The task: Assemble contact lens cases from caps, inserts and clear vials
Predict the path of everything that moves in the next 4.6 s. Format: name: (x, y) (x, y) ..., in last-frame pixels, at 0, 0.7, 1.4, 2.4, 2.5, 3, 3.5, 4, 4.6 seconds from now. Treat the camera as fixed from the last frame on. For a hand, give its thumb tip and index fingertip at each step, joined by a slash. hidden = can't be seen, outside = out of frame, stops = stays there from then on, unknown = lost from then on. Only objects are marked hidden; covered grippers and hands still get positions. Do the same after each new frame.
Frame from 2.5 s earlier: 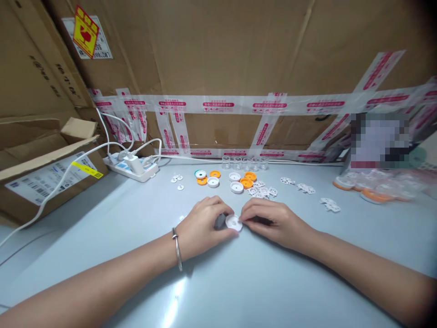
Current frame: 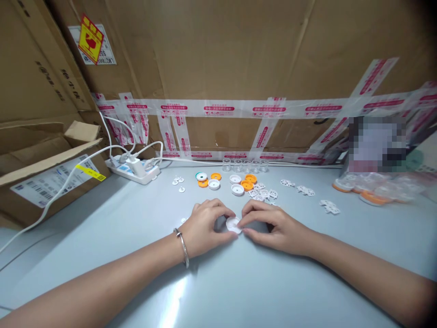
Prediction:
orange round cap: (247, 185) (247, 185) (247, 185) (253, 180) (251, 178) (242, 192) (233, 210) stops
left hand: (237, 234)/(237, 220) (209, 190)/(216, 181) (224, 184)/(226, 179) (253, 182)/(250, 183) (254, 176)/(249, 180) (242, 185)/(239, 192) (232, 209)/(226, 208) (233, 213)/(222, 212) (236, 214)/(227, 215)
right hand: (249, 231)/(238, 230) (251, 207)/(257, 216) (279, 181)/(284, 208) (283, 178)/(282, 204) (282, 178)/(277, 198) (253, 199)/(251, 197) (241, 221)/(240, 208) (240, 243)/(241, 219) (241, 235)/(243, 215)

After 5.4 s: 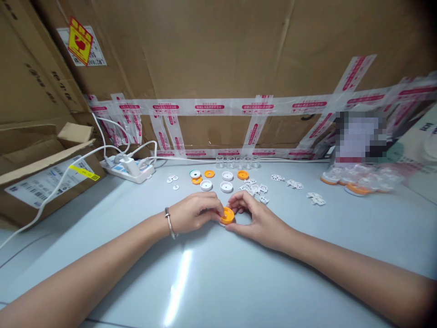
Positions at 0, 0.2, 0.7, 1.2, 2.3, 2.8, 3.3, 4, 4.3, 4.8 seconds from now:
left hand: (221, 216)/(223, 220) (219, 216)/(223, 221) (221, 217)/(226, 223) (216, 218)/(225, 225) (223, 223)/(231, 218) (224, 225)/(230, 218) (223, 226)/(230, 217) (215, 204)/(217, 192) (184, 198)/(183, 202) (187, 218)/(189, 218)
right hand: (228, 226)/(231, 205) (228, 225)/(230, 206) (230, 227)/(231, 205) (230, 228)/(230, 207) (229, 229)/(230, 209) (229, 229)/(230, 209) (229, 229)/(230, 210) (233, 208)/(232, 200) stops

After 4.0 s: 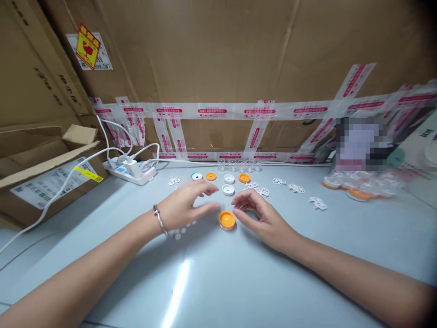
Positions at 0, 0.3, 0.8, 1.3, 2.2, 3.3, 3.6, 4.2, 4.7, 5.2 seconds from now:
white lens holder stem: (279, 181) (279, 181) (279, 181) (279, 181) (279, 181) (234, 197) (232, 210) (212, 183) (214, 184) (237, 227)
white lens basket cover: hidden hidden hidden hidden hidden hidden hidden (266, 191) (267, 188) (245, 190)
left hand: (218, 207)/(220, 195) (187, 201)/(186, 205) (190, 221)/(191, 221) (191, 223)/(192, 222) (196, 206)/(196, 212) (228, 212)/(235, 191) (240, 225)/(241, 195) (220, 196)/(218, 173) (220, 195)/(220, 174) (237, 239)/(250, 216)
right hand: (235, 212)/(234, 204) (236, 208)/(232, 208) (235, 210)/(231, 209) (231, 225)/(227, 210) (279, 166)/(284, 173) (239, 194)/(243, 189) (237, 207)/(241, 199) (263, 180)/(265, 180) (264, 185)/(268, 186) (240, 197)/(245, 198)

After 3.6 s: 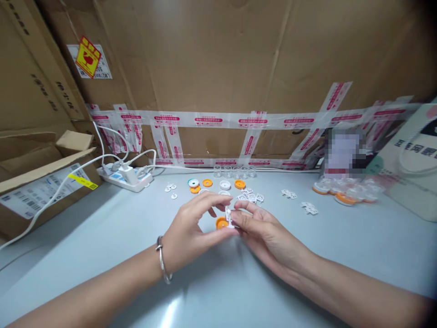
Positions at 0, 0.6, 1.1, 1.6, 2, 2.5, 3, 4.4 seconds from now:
white lens holder stem: (229, 217) (210, 190) (212, 191) (234, 234) (234, 233) (225, 211) (230, 215) (233, 223)
white lens basket cover: hidden (260, 198) (262, 194) (241, 197) (238, 206) (240, 200) (233, 214) (235, 220)
left hand: (237, 232)/(237, 203) (217, 203)/(216, 181) (218, 202)/(217, 182) (234, 246)/(246, 223) (238, 248)/(250, 220) (228, 223)/(235, 198) (231, 227)/(236, 203) (237, 238)/(242, 211)
right hand: (234, 214)/(237, 206) (257, 187)/(260, 187) (259, 191)/(262, 192) (237, 204)/(241, 205) (242, 209)/(234, 205) (241, 201)/(236, 199) (233, 215)/(229, 210) (233, 217)/(222, 226)

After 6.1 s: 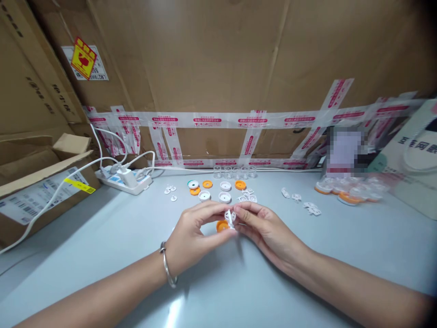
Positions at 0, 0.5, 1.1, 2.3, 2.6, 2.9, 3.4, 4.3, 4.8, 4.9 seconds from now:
white lens holder stem: (230, 220) (221, 206) (210, 193) (226, 221) (231, 221) (225, 211) (228, 215) (225, 215) (225, 223) (225, 223)
white lens basket cover: (228, 217) (220, 203) (209, 191) (227, 219) (231, 219) (225, 208) (227, 214) (227, 214) (225, 221) (225, 221)
white lens basket cover: (233, 217) (191, 296) hidden (235, 201) (236, 200) (232, 204) (231, 214) (228, 214) (226, 222) (226, 222)
left hand: (235, 232)/(238, 211) (226, 215)/(227, 197) (216, 203)/(213, 184) (227, 238)/(239, 211) (231, 236)/(240, 209) (226, 223)/(233, 198) (229, 225)/(236, 207) (227, 249)/(221, 220) (231, 243)/(224, 226) (230, 242)/(224, 226)
right hand: (235, 209)/(235, 208) (235, 210)/(237, 205) (207, 288)/(205, 294) (236, 201)/(223, 194) (237, 200)/(225, 193) (236, 204)/(227, 192) (232, 213)/(229, 207) (227, 215)/(226, 210) (225, 224)/(220, 221) (225, 225)/(220, 223)

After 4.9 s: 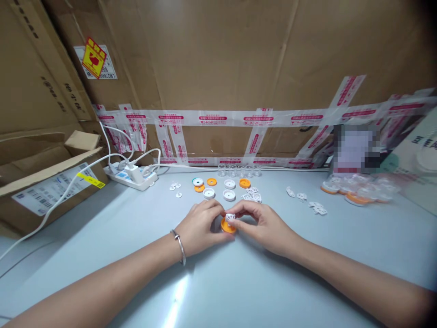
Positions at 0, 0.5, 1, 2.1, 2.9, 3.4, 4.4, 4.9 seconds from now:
white round base cap: (229, 231) hidden hidden (228, 231) (228, 231) (227, 231) (224, 223) (222, 219)
orange round cap: (229, 226) (228, 225) (228, 225) (227, 225) (228, 226) (227, 225) (225, 226) (225, 217)
clear plastic vial: (258, 172) (258, 172) (258, 172) (259, 171) (232, 210) (228, 218) (226, 218) (232, 211)
left hand: (236, 238)/(229, 222) (237, 237)/(231, 222) (236, 236)/(232, 224) (231, 234)/(230, 227) (232, 236)/(231, 220) (234, 236)/(230, 220) (235, 235)/(233, 224) (235, 226)/(237, 215)
right hand: (231, 220)/(225, 219) (230, 223)/(227, 222) (230, 225)/(228, 222) (255, 172)/(257, 166) (233, 221)/(228, 206) (232, 225)/(224, 213) (233, 229)/(223, 223) (236, 223)/(232, 213)

